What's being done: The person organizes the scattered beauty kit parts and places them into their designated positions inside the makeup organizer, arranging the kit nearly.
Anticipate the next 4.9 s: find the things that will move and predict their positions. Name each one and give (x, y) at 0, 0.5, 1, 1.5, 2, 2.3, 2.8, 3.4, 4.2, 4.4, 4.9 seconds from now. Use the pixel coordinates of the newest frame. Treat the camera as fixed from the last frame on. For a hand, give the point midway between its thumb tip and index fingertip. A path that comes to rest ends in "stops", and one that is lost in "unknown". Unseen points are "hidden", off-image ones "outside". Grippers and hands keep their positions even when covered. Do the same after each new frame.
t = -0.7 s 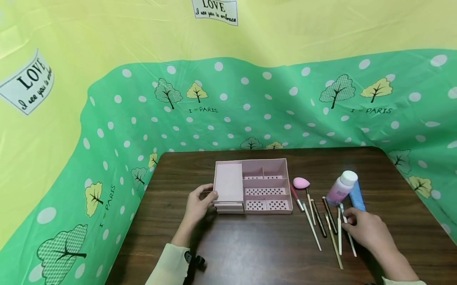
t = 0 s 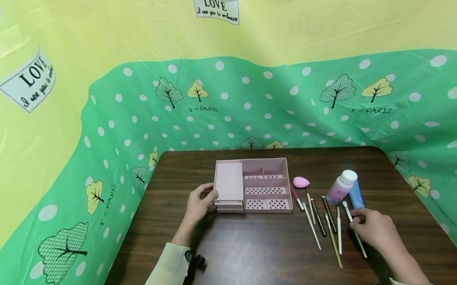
white makeup brush with white bristles: (355, 230) (348, 225) (327, 209) (306, 198) (288, 191) (279, 188) (262, 184) (245, 182) (237, 178) stops
right hand: (361, 220) (353, 216) (333, 202) (311, 191) (294, 183) (285, 181) (268, 178) (252, 175) (244, 171) stops

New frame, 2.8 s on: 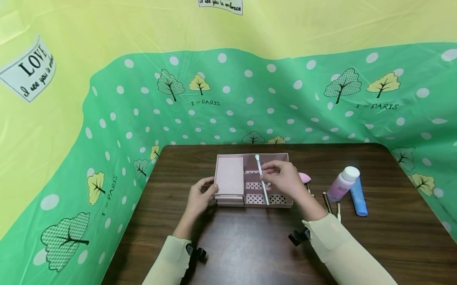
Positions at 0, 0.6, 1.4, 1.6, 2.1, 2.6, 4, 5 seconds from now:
white makeup brush with white bristles: (263, 180) (246, 178) (238, 173) (238, 172) (238, 175) stops
right hand: (269, 173) (253, 170) (245, 166) (245, 167) (246, 167) (245, 169) (288, 174) (320, 194)

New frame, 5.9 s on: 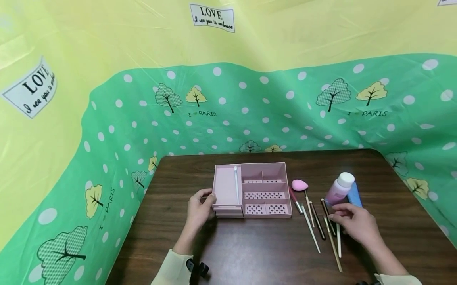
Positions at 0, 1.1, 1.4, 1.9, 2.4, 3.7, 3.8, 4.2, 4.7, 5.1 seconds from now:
cream makeup brush with brown tip: (338, 233) (340, 233) (340, 233) (335, 228) (322, 219) (278, 193) (274, 193) (262, 190) (248, 184) (241, 179)
right hand: (340, 214) (347, 219) (348, 218) (340, 212) (328, 204) (283, 181) (279, 181) (266, 179) (254, 174) (248, 169)

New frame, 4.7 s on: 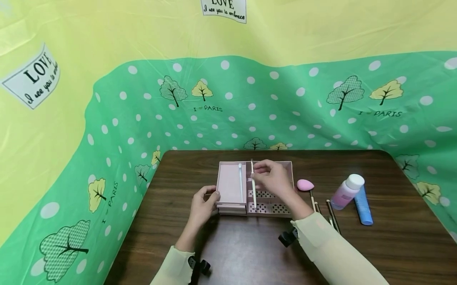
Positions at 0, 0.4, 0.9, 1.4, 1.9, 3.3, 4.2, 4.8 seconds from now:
cream makeup brush with brown tip: (253, 183) (246, 177) (238, 178) (237, 181) (231, 183) stops
right hand: (260, 172) (254, 168) (245, 169) (243, 171) (245, 172) (276, 179) (307, 193) (325, 205)

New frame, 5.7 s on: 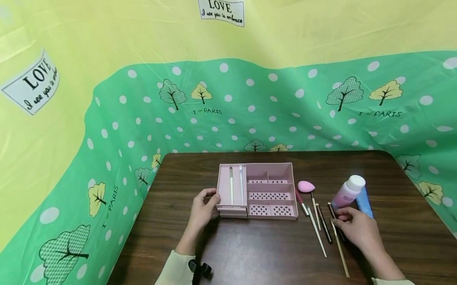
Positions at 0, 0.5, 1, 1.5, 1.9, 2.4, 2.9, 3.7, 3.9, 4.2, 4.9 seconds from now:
black makeup brush: (336, 222) (337, 222) (336, 220) (331, 214) (325, 207) (313, 200) (297, 193) (272, 184) (266, 184) (257, 182) (242, 184)
right hand: (345, 218) (345, 218) (347, 217) (341, 211) (333, 203) (321, 195) (305, 187) (280, 179) (274, 179) (265, 177) (248, 179)

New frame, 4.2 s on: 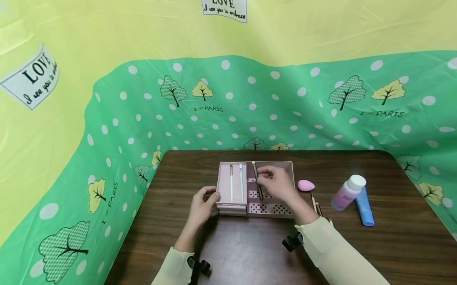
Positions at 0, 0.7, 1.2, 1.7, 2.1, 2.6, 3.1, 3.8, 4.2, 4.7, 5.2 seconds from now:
black makeup brush: (258, 180) (242, 182) (239, 181) (231, 183) stops
right hand: (266, 176) (249, 177) (246, 177) (247, 178) (246, 180) (253, 182) (266, 181) (292, 188) (303, 195) (318, 203) (313, 200)

